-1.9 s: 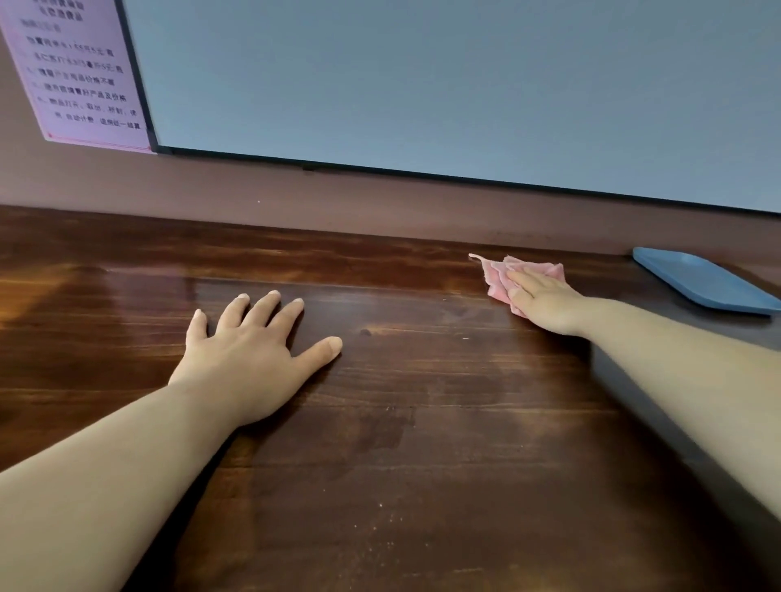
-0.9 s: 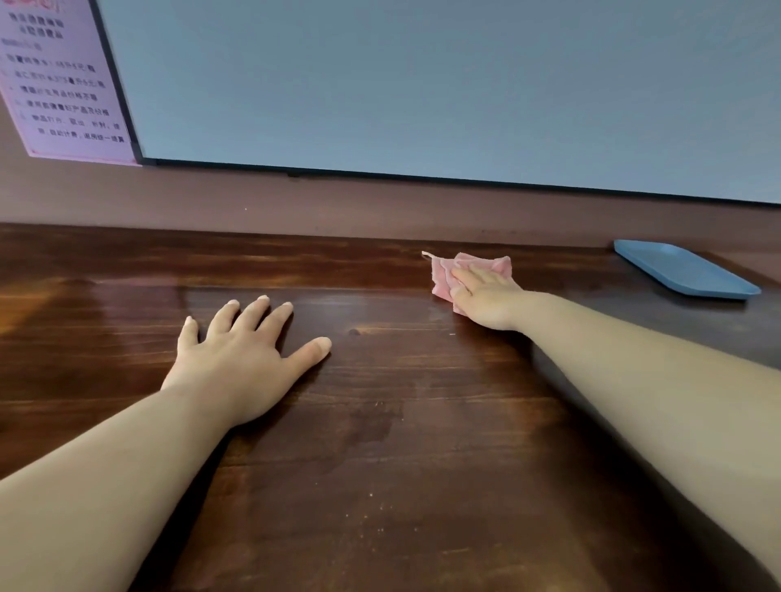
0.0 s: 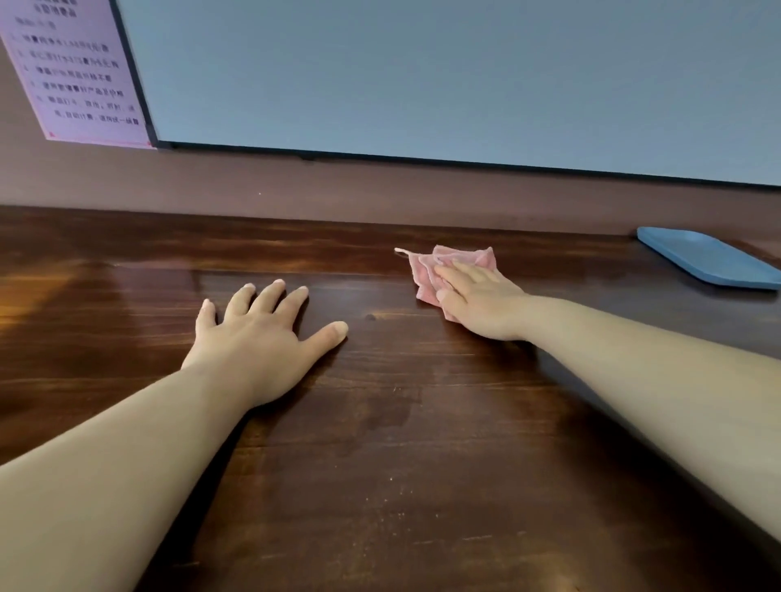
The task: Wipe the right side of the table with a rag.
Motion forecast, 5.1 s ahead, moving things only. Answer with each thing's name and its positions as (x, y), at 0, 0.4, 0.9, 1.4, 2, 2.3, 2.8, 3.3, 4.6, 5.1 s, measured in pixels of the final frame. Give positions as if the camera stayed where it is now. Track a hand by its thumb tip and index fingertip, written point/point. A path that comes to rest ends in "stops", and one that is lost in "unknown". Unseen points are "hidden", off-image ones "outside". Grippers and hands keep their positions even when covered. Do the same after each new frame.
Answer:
pink cleaning rag: (450, 278) (428, 282) (427, 284) (441, 274) (480, 302) (490, 282) (511, 295) (534, 297) (536, 298) (514, 297)
right hand: (445, 284)/(433, 265) (424, 291)/(411, 267) (421, 291)/(409, 265) (437, 277)/(432, 257) (476, 309)/(460, 283) (484, 282)/(479, 270) (505, 304)/(501, 281) (530, 298)/(526, 282) (529, 300)/(525, 282) (502, 299)/(498, 277)

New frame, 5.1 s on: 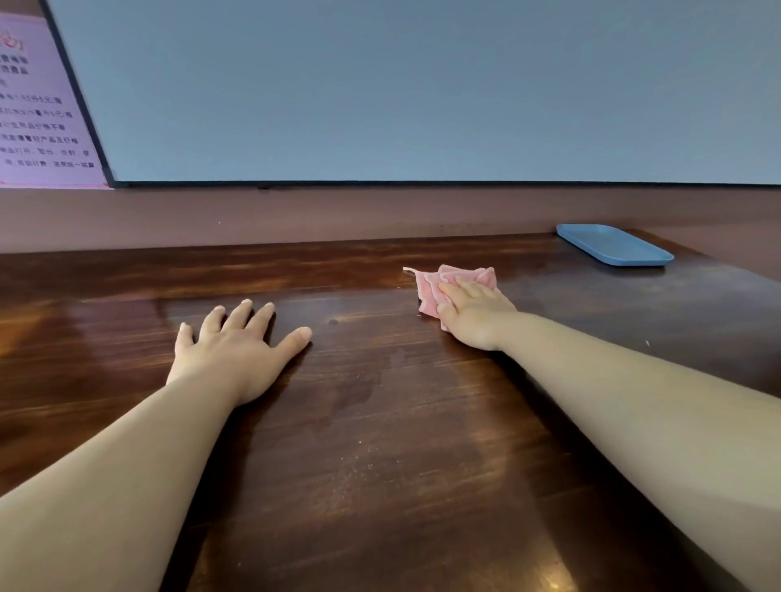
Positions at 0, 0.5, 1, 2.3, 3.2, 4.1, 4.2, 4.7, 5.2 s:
pink cleaning rag: (454, 293) (419, 309) (392, 316) (323, 304) (280, 335) (204, 386) (203, 384) (225, 364) (262, 375)
left hand: (308, 329)/(270, 300) (308, 328)/(270, 300) (307, 330)/(269, 302) (287, 317)/(269, 299) (132, 385)/(105, 354) (122, 384)/(110, 352) (119, 385)/(110, 353) (135, 390)/(120, 352) (141, 389)/(118, 356)
right hand: (443, 295)/(440, 278) (412, 321)/(401, 295) (391, 326)/(374, 302) (314, 314)/(306, 293) (268, 345)/(253, 316) (186, 412)/(171, 370) (186, 403)/(171, 363) (207, 377)/(204, 346) (250, 394)/(241, 356)

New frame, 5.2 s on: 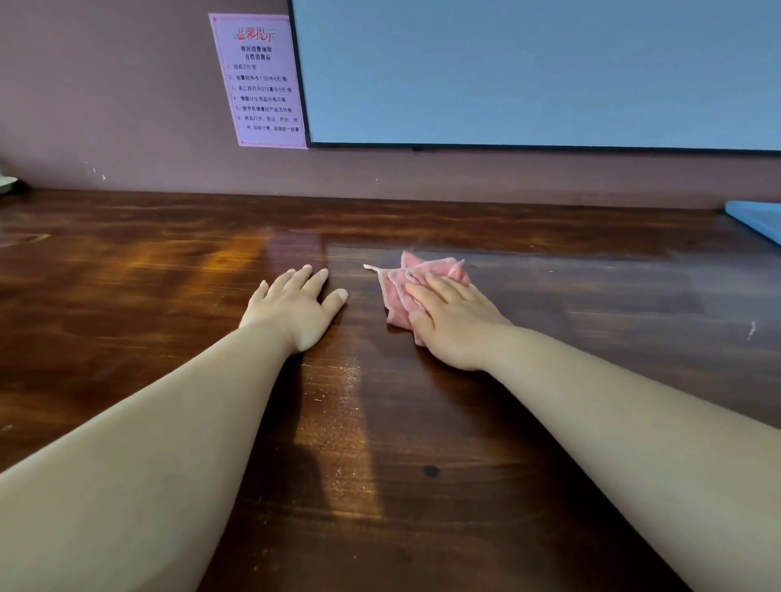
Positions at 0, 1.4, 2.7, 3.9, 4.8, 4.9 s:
pink cleaning rag: (421, 293) (517, 289) (569, 292) (638, 297) (672, 312) (677, 328)
left hand: (342, 288)/(322, 266) (418, 295)/(398, 271) (421, 296)/(402, 273) (557, 311)/(526, 282) stops
right hand: (414, 303)/(404, 278) (516, 300)/(511, 276) (567, 297)/(560, 273) (638, 302)/(630, 279) (664, 323)/(654, 291) (674, 346)/(659, 309)

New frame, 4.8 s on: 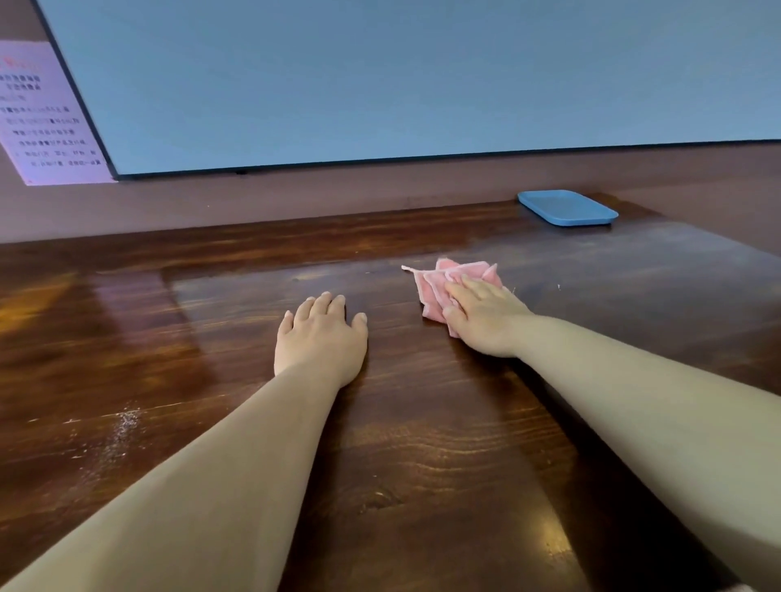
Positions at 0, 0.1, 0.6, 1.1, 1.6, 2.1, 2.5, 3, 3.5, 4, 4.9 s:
pink cleaning rag: (456, 292) (460, 305) (461, 309) (448, 299) (441, 324) (439, 322) (427, 334) (409, 321) (385, 343) (369, 369) (335, 366)
left hand: (358, 310)/(337, 289) (357, 310)/(337, 289) (356, 311)/(335, 289) (359, 309)/(338, 288) (357, 310)/(337, 289) (358, 309)/(336, 289) (357, 309)/(336, 288) (304, 328)/(287, 301) (277, 340)/(260, 316) (277, 343)/(259, 318) (194, 349)/(173, 307)
right hand: (448, 302)/(446, 276) (454, 320)/(450, 291) (456, 318)/(451, 292) (441, 311)/(437, 284) (408, 300)/(417, 326) (421, 313)/(416, 291) (406, 324)/(398, 307) (382, 314)/(377, 305) (359, 341)/(353, 322) (335, 373)/(335, 341) (294, 363)/(298, 341)

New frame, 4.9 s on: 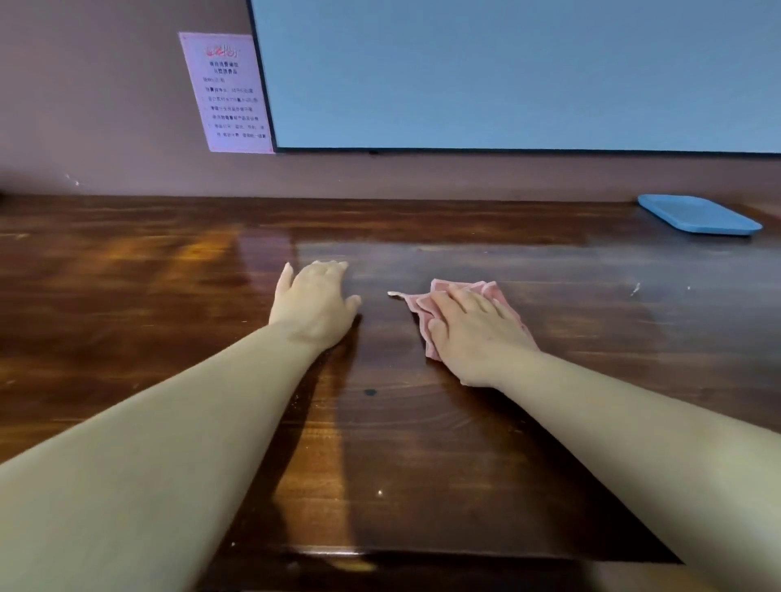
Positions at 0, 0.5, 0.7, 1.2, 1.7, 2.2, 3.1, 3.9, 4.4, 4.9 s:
pink cleaning rag: (466, 323) (442, 303) (433, 327) (407, 320) (387, 302) (369, 303) (337, 310) (302, 322) (288, 330) (269, 315)
left hand: (355, 290)/(339, 255) (257, 292)/(240, 279) (258, 295)/(243, 281) (257, 295)/(242, 280) (258, 295)/(243, 280) (259, 296)/(243, 279) (258, 296)/(244, 280) (179, 306)/(164, 290) (183, 310)/(170, 294) (183, 309)/(171, 293)
right hand: (435, 314)/(432, 299) (416, 293)/(413, 289) (404, 325)/(397, 304) (380, 312)/(369, 295) (364, 294)/(355, 282) (343, 297)/(334, 284) (308, 309)/(300, 291) (275, 323)/(262, 322) (254, 325)/(245, 313) (231, 312)/(231, 302)

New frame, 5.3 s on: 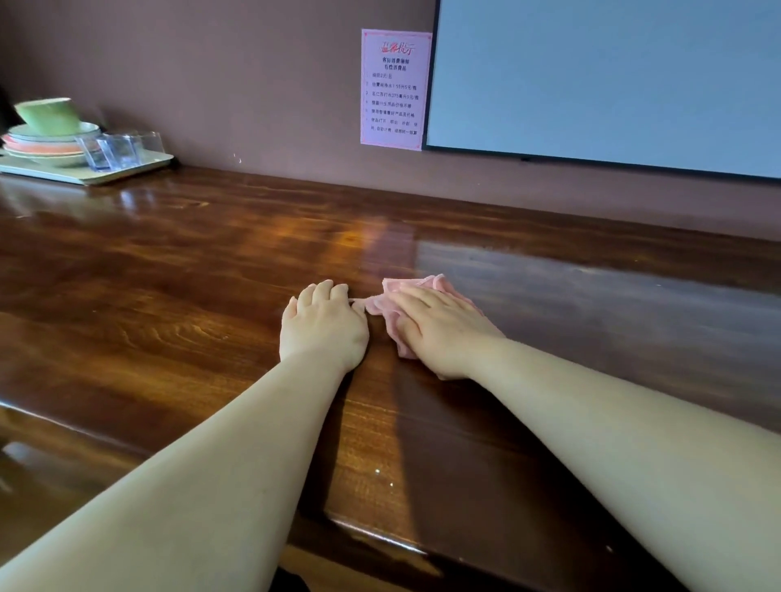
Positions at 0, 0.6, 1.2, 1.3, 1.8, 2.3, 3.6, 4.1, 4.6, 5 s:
pink cleaning rag: (426, 317) (423, 328) (426, 355) (429, 332) (466, 349) (499, 362) (563, 388) (588, 382) (622, 372) (667, 387)
left hand: (355, 297)/(341, 281) (350, 298)/(339, 281) (354, 295)/(338, 280) (357, 293)/(341, 280) (359, 298)/(340, 281) (359, 299)/(339, 282) (461, 326)/(436, 302) (457, 327)/(432, 302) (469, 324)/(437, 306) (569, 338)/(537, 309)
right hand: (397, 309)/(384, 293) (391, 321)/(379, 307) (402, 348)/(385, 328) (406, 327)/(390, 315) (450, 343)/(428, 322) (492, 358)/(462, 326) (554, 380)/(529, 341) (584, 372)/(554, 343) (617, 359)/(593, 334) (664, 375)/(636, 349)

